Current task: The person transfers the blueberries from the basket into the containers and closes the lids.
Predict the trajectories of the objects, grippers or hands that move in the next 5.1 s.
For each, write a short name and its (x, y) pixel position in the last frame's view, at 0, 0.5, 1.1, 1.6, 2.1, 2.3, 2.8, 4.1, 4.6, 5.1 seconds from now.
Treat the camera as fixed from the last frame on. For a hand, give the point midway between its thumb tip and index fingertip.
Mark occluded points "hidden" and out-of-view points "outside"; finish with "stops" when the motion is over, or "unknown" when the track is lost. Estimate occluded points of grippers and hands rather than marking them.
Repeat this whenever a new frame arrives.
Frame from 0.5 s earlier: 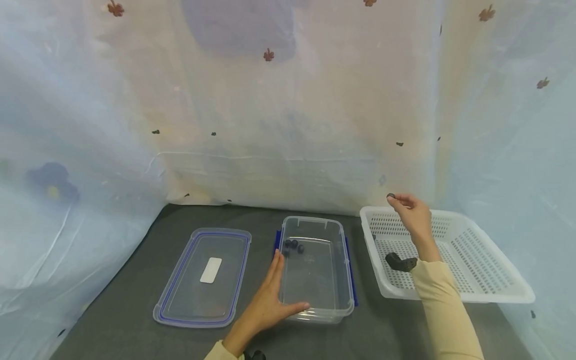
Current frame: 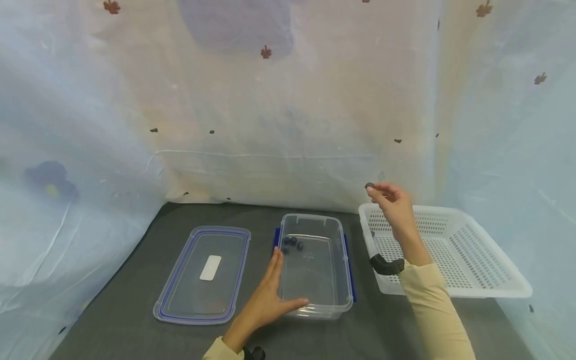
blueberry: (370, 186) (318, 203) (298, 217) (294, 233) (291, 236) stops
right hand: (367, 188) (315, 205) (294, 221) (292, 235) (289, 237) (289, 236) (288, 236) (376, 192) (387, 215) (376, 228)

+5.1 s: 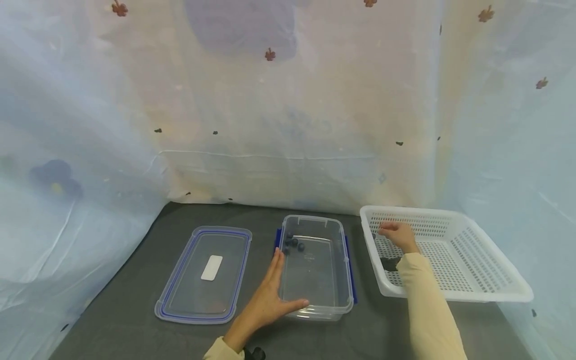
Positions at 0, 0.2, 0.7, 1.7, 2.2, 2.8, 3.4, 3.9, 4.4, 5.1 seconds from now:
blueberry: (374, 236) (374, 236) (375, 235) (374, 235) (376, 228) (378, 207) (366, 196) (330, 202) (301, 218) (294, 231)
right hand: (377, 230) (375, 233) (372, 238) (370, 238) (373, 228) (377, 208) (364, 195) (327, 202) (297, 218) (291, 231)

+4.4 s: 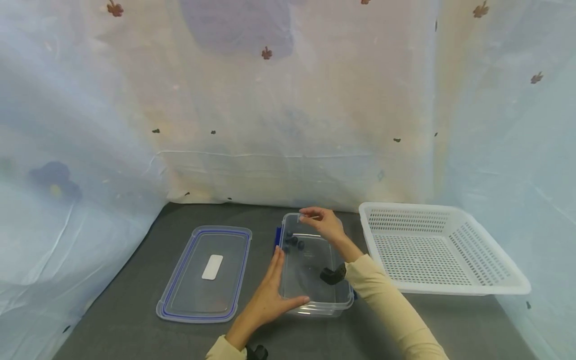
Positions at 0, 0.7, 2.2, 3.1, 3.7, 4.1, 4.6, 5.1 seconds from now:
blueberry: (301, 216) (294, 229) stops
right hand: (296, 216) (290, 230) (299, 205) (383, 187) (377, 212) (371, 227) (369, 232) (370, 236)

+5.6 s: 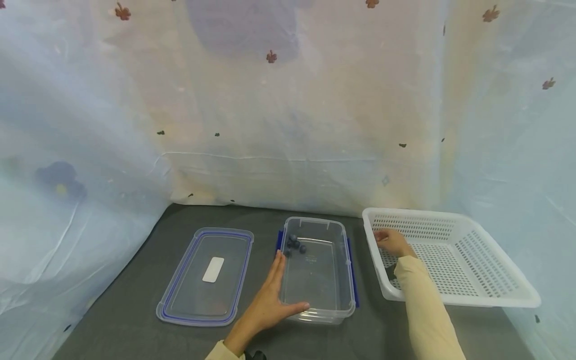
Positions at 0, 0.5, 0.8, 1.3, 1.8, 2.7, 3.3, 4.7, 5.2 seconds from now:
blueberry: (376, 237) (376, 237) (375, 231) (382, 219) (380, 210) (321, 219) (306, 225) (306, 242) (306, 245)
right hand: (373, 241) (373, 242) (372, 234) (381, 220) (378, 211) (318, 220) (303, 227) (304, 239) (304, 220)

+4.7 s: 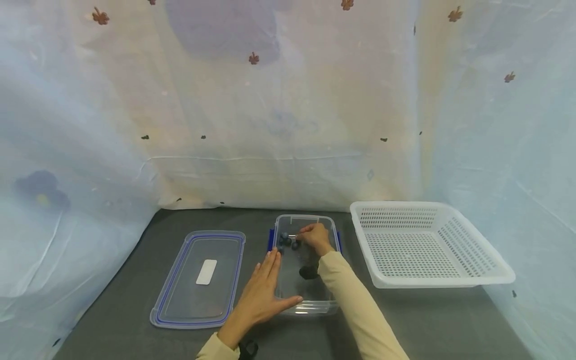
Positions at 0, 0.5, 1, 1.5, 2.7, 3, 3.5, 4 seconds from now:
clear plastic lid with blue rim: (203, 277) (203, 277) (203, 277) (203, 277) (199, 277) (193, 272) (207, 259) (244, 246)
left hand: (286, 277) (285, 274) (252, 257) (199, 262) (162, 276) (155, 272) (166, 258) (202, 243)
right hand: (296, 236) (295, 217) (267, 230) (220, 272) (227, 276) (226, 268) (242, 250) (279, 238)

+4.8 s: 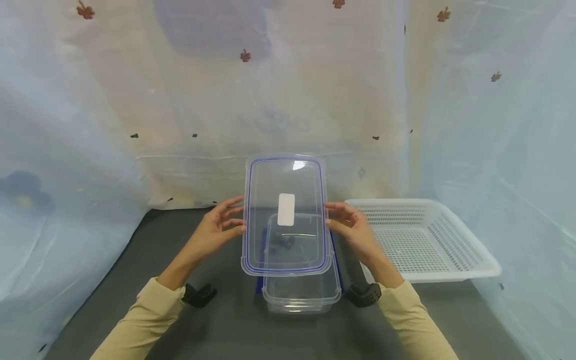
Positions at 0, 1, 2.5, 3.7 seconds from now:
clear plastic lid with blue rim: (286, 215) (299, 248) (300, 252) (291, 246)
clear plastic container with blue latches: (300, 263) (300, 263) (300, 261) (291, 255)
left hand: (239, 213) (261, 238) (264, 261) (257, 260)
right hand: (322, 216) (326, 240) (329, 260) (320, 260)

